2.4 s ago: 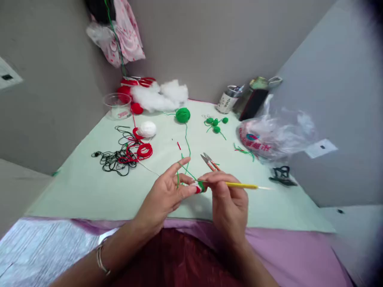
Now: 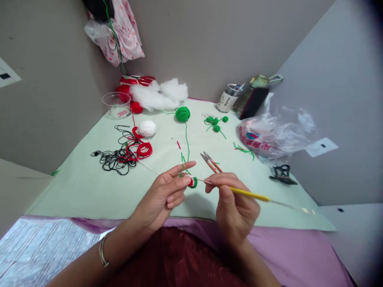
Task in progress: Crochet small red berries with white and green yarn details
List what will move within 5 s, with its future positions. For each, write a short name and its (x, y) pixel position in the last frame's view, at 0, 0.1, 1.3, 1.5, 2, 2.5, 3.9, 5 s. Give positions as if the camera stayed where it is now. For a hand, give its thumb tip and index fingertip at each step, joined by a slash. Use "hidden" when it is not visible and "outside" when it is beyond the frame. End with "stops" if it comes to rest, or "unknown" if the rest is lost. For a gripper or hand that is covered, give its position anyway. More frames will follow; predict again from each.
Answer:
yellow-handled crochet hook: (247, 194) (239, 187) (237, 201) (239, 204) (236, 190) (239, 187) (248, 205) (248, 195)
right hand: (218, 183)/(206, 182) (215, 180)/(205, 183) (210, 191)/(199, 190) (209, 192)/(198, 189) (212, 180)/(202, 182) (212, 181)/(204, 181) (217, 192)/(206, 188) (222, 188)/(209, 189)

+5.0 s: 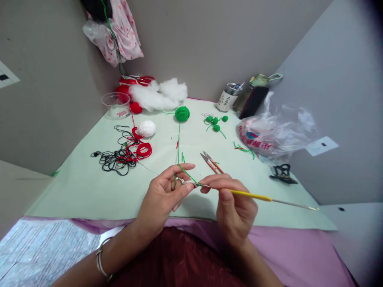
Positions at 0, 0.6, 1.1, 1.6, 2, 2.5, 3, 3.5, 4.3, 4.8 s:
yellow-handled crochet hook: (248, 195) (212, 224) (233, 196) (237, 185) (242, 186) (248, 198) (234, 214) (240, 188) (237, 181) (220, 218)
right hand: (222, 188)/(208, 189) (198, 193)/(188, 188) (205, 185)/(196, 181) (211, 178)/(204, 178) (216, 182)/(206, 183) (218, 189)/(207, 189) (206, 195)/(196, 192) (216, 180)/(206, 183) (214, 177)/(204, 178) (200, 195)/(189, 190)

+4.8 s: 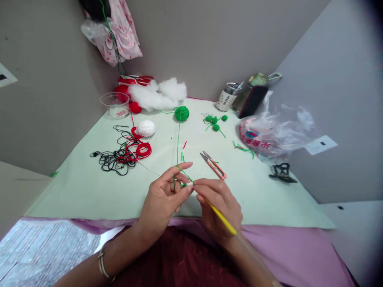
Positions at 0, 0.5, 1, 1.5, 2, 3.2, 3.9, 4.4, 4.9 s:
yellow-handled crochet hook: (220, 217) (233, 192) (231, 184) (233, 206) (234, 187) (210, 220) (241, 195) (239, 180) (215, 225)
red, white and green crochet berry: (189, 186) (197, 186) (199, 186) (192, 184) (197, 185) (191, 189) (194, 183) (195, 186) (191, 184)
left hand: (197, 184)/(192, 164) (200, 184)/(197, 168) (199, 183)/(198, 169) (199, 183)/(195, 167) (201, 183)/(199, 168) (199, 182)/(195, 165) (196, 179)/(199, 169) (197, 181)/(198, 170) (198, 182)/(194, 163)
right hand: (199, 195)/(189, 190) (204, 183)/(195, 180) (209, 178)/(201, 179) (206, 193)/(195, 187) (208, 180)/(199, 180) (197, 192)/(189, 186) (212, 184)/(204, 180) (220, 178)/(208, 180) (197, 193)/(188, 187)

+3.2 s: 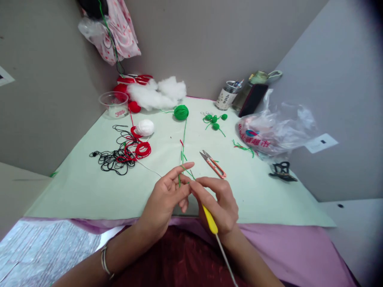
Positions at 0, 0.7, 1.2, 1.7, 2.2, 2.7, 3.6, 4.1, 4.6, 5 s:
yellow-handled crochet hook: (210, 220) (241, 194) (239, 179) (215, 225) (234, 188) (230, 186) (242, 195) (244, 189) (225, 202) (230, 181)
red, white and green crochet berry: (190, 188) (193, 182) (195, 185) (191, 183) (196, 184) (196, 186) (191, 183) (190, 180) (194, 185) (193, 181)
left hand: (198, 181)/(195, 164) (196, 178)/(198, 169) (196, 180)/(198, 169) (198, 182)/(193, 163) (200, 181)/(197, 167) (200, 182)/(200, 171) (194, 184)/(193, 167) (195, 178)/(196, 164) stops
right hand: (196, 192)/(188, 186) (212, 183)/(204, 180) (219, 178)/(208, 180) (197, 192)/(188, 186) (205, 181)/(197, 179) (207, 179)/(200, 180) (213, 188)/(203, 188) (216, 181)/(206, 180) (203, 186)/(195, 180) (205, 176)/(197, 176)

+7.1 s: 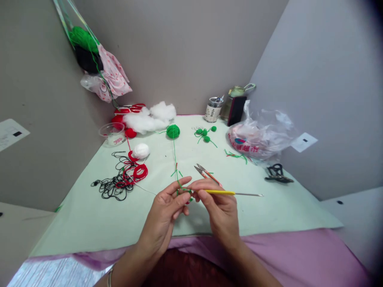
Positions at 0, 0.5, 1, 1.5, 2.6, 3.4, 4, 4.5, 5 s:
yellow-handled crochet hook: (220, 192) (202, 228) (222, 193) (221, 192) (241, 172) (227, 228) (210, 230) (229, 210) (230, 204)
red, white and green crochet berry: (190, 197) (188, 204) (191, 196) (192, 200) (193, 198) (187, 193) (183, 192) (193, 190) (194, 193)
left hand: (193, 191)/(191, 178) (195, 190)/(191, 174) (197, 192)/(194, 177) (196, 191)/(193, 174) (196, 196)/(195, 190) (192, 193)/(187, 185) (188, 186)/(187, 188) (190, 188)/(190, 176) (192, 193)/(193, 180)
right hand: (199, 189)/(192, 190) (194, 200)/(183, 195) (198, 190)/(190, 191) (202, 189)/(195, 192) (226, 169)/(219, 171) (204, 206)/(193, 203) (197, 206)/(183, 202) (206, 199)/(199, 198) (208, 198)/(201, 200)

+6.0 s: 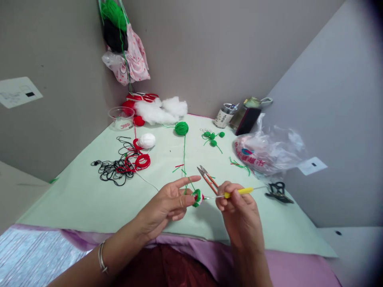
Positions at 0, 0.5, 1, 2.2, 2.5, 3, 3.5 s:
yellow-handled crochet hook: (239, 192) (236, 199) (188, 223) (131, 204) (169, 194) (227, 203) (223, 197)
red, white and green crochet berry: (197, 198) (206, 198) (181, 200) (149, 183) (174, 181) (202, 195) (199, 194)
orange thread snips: (208, 179) (208, 179) (208, 179) (174, 175) (180, 177) (195, 182) (195, 182)
left hand: (202, 196)/(202, 178) (205, 196)/(204, 180) (189, 184)/(188, 175) (151, 174)/(154, 150) (172, 170)/(173, 158) (205, 188)/(200, 172) (204, 189)/(197, 173)
right hand: (233, 188)/(227, 193) (216, 192)/(209, 191) (197, 206)/(185, 197) (175, 179)/(177, 175) (177, 202)/(184, 162) (210, 191)/(201, 183) (200, 194)/(201, 188)

